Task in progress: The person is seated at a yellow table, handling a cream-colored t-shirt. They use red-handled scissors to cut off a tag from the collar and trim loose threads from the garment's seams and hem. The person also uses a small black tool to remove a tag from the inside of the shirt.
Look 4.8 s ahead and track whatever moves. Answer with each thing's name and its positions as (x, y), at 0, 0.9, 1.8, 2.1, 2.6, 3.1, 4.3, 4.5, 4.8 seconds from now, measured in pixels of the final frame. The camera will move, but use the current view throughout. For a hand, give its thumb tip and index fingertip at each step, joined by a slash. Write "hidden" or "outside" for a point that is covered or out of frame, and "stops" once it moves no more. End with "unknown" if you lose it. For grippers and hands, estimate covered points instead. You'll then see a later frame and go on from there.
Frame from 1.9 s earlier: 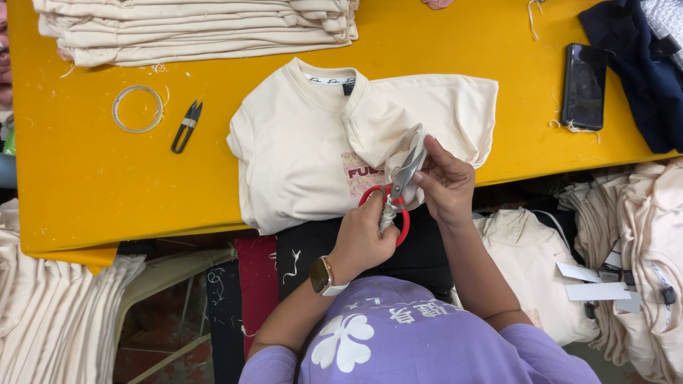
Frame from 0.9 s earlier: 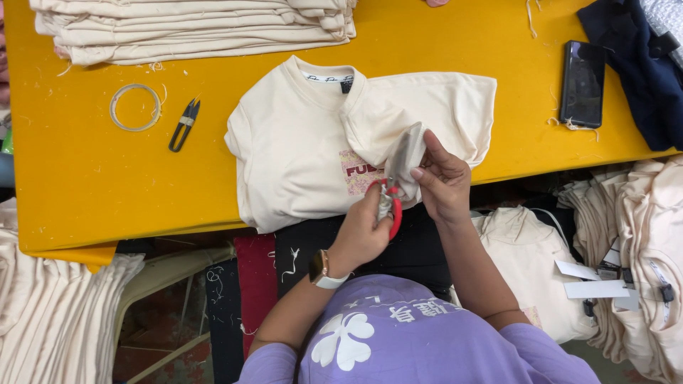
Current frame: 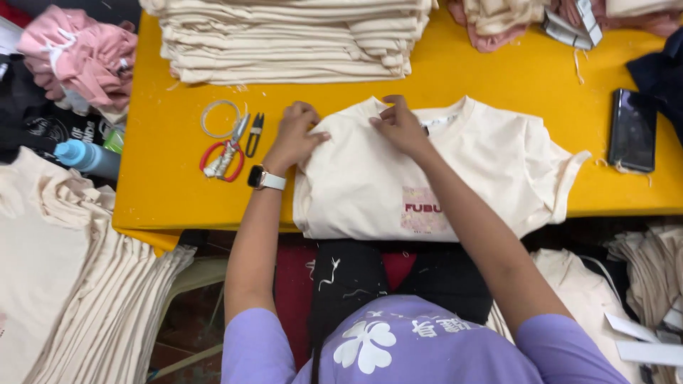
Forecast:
cream FUBU t-shirt: (422, 176) (405, 164) (430, 169) (428, 169) (430, 171) (435, 168) (436, 170) (434, 168) (431, 168)
left hand: (327, 135)/(317, 125) (266, 107)/(260, 93) (406, 137)/(414, 130) (406, 137)/(413, 133) (396, 219)/(403, 200) (364, 199)/(369, 180) (394, 226)/(389, 203) (387, 212)/(378, 199) (368, 198)/(365, 189)
right hand: (381, 124)/(387, 99) (339, 151)/(357, 101) (424, 225)/(419, 213) (440, 229)/(436, 230) (434, 209)/(440, 201) (491, 197)/(473, 182) (530, 190)/(504, 224) (531, 199)/(502, 225) (514, 211)/(450, 187)

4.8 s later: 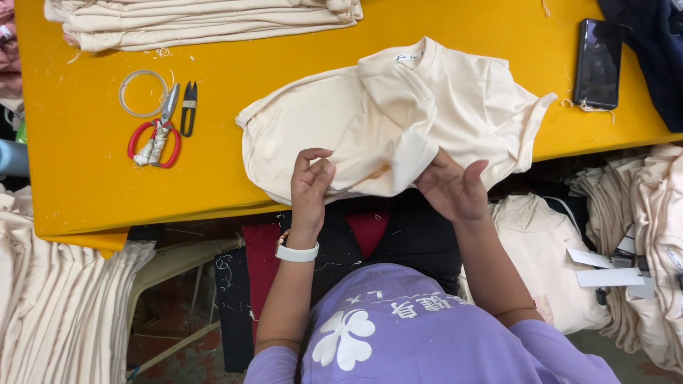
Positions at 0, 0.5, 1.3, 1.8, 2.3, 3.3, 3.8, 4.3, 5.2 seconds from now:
cream FUBU t-shirt: (395, 123) (396, 130) (408, 125) (404, 117) (402, 120) (405, 121) (405, 121) (405, 119) (380, 120)
red-handled scissors: (160, 131) (160, 131) (160, 131) (154, 110) (378, 52) (328, 173) (322, 183) (360, 190) hidden
left hand: (329, 164)/(325, 154) (380, 233)/(380, 228) (274, 160)/(276, 140) (168, 140)/(147, 126) (384, 82)/(379, 57) (361, 181)/(348, 178) (338, 199)/(330, 175) (354, 214)/(352, 199) unknown
right hand: (486, 162)/(418, 143) (463, 186)/(447, 195) (443, 145)/(457, 127) (432, 156)/(437, 124) (440, 118)/(429, 94) (376, 157)/(392, 103) (383, 159)/(396, 123) (384, 163)/(403, 118) (409, 145)/(413, 97)

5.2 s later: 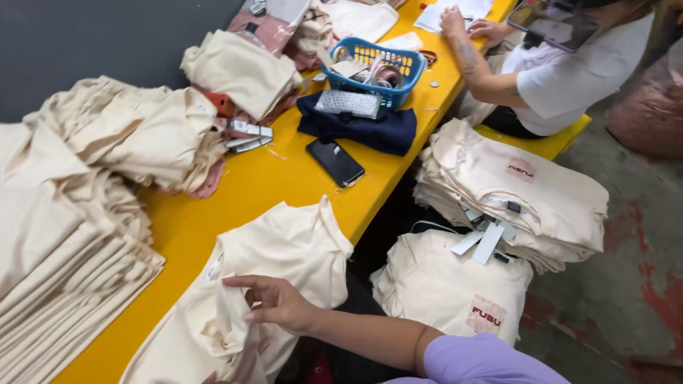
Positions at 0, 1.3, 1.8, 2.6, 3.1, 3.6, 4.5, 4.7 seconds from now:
cream FUBU t-shirt: (245, 293) (279, 249) (279, 249) (264, 273) (244, 291) stops
red-handled scissors: hidden hidden hidden (209, 363) outside outside outside outside
right hand: (245, 322)/(228, 285) (580, 33)/(571, 14) (582, 39)/(582, 14) (265, 315)/(271, 297) (250, 316)/(241, 286) (244, 346)/(233, 320) (245, 356)/(231, 317) (249, 352)/(236, 317)

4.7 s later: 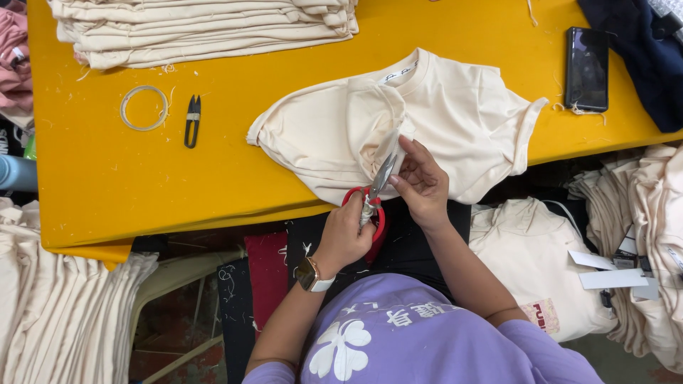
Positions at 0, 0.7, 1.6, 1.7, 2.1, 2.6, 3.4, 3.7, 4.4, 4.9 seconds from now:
red-handled scissors: (371, 198) (376, 197) (379, 202) (379, 202) (381, 199) (380, 196) (358, 208) (363, 205) (363, 202) (366, 200)
left hand: (370, 222)/(366, 210) (372, 222)/(371, 208) (377, 227)/(376, 215) (378, 227)/(375, 213) (380, 224)/(380, 210) (377, 221)/(379, 208) (352, 229)/(354, 217) (356, 225)/(359, 212) stops
right hand: (392, 176)/(405, 139) (396, 174)/(408, 141) (403, 171)/(415, 144) (400, 174)/(415, 140) (400, 179)/(414, 144) (398, 183)/(413, 145) (397, 166)/(407, 131) (402, 166)/(410, 141) (396, 165)/(413, 131) (393, 163)/(412, 128)

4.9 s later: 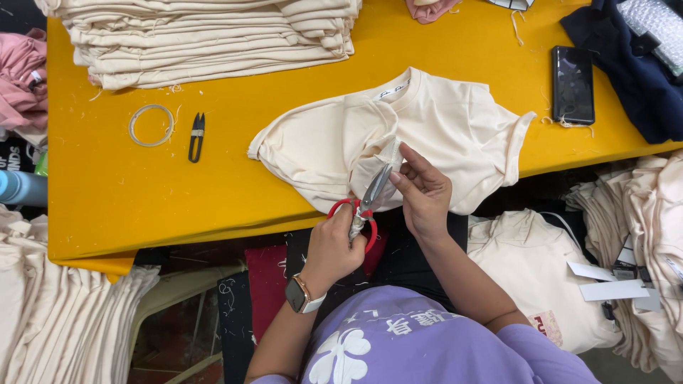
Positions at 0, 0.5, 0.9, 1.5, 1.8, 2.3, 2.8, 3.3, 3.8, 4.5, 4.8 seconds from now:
left hand: (356, 235)/(356, 220) (356, 236)/(356, 220) (355, 230)/(357, 205) (363, 221)/(356, 204) (359, 225)/(350, 199) (365, 233)/(360, 210) (365, 232)/(364, 207) (363, 234)/(365, 215) (361, 234)/(361, 214) (353, 233)/(354, 209) (355, 233)/(353, 209)
right hand: (386, 176)/(403, 143) (390, 175)/(406, 141) (386, 178)/(397, 151) (381, 182)/(393, 150) (380, 183)/(388, 149) (394, 180)/(408, 137) (393, 180)/(410, 136) (393, 175)/(408, 140) (384, 180)/(401, 141) (379, 177)/(395, 137) (377, 179)/(394, 138)

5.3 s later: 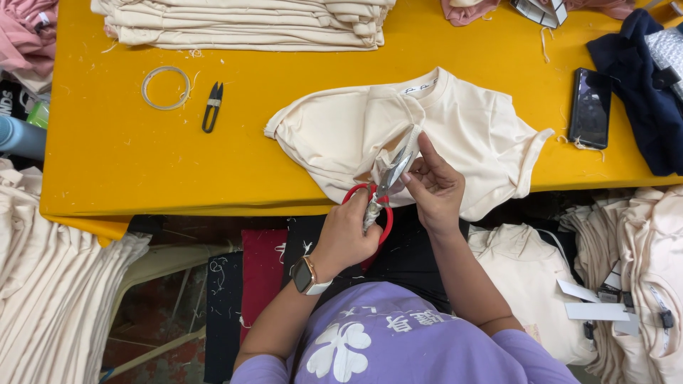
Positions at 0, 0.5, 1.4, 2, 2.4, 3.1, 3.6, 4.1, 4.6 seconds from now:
cream FUBU t-shirt: (409, 142) (410, 141) (410, 142) (410, 142) (410, 141) (412, 139) (412, 139) (394, 139) (400, 142)
red-handled scissors: (378, 198) (382, 202) (391, 198) (391, 198) (390, 202) (342, 166) (372, 181) (178, 120) (168, 155)
left hand: (371, 226)/(371, 206) (375, 228)/(376, 213) (384, 229)/(384, 213) (388, 230)/(387, 214) (388, 230)/(390, 213) (377, 188)/(359, 166) (392, 206)/(382, 184) (186, 126)/(169, 129) (307, 156)/(286, 165)
right hand: (396, 177)/(421, 137) (407, 175)/(429, 143) (405, 183)/(427, 144) (405, 185)/(427, 144) (414, 178)/(431, 144) (437, 183)/(435, 164) (460, 180)/(466, 172) (541, 195)/(548, 197) (505, 182)/(509, 162)

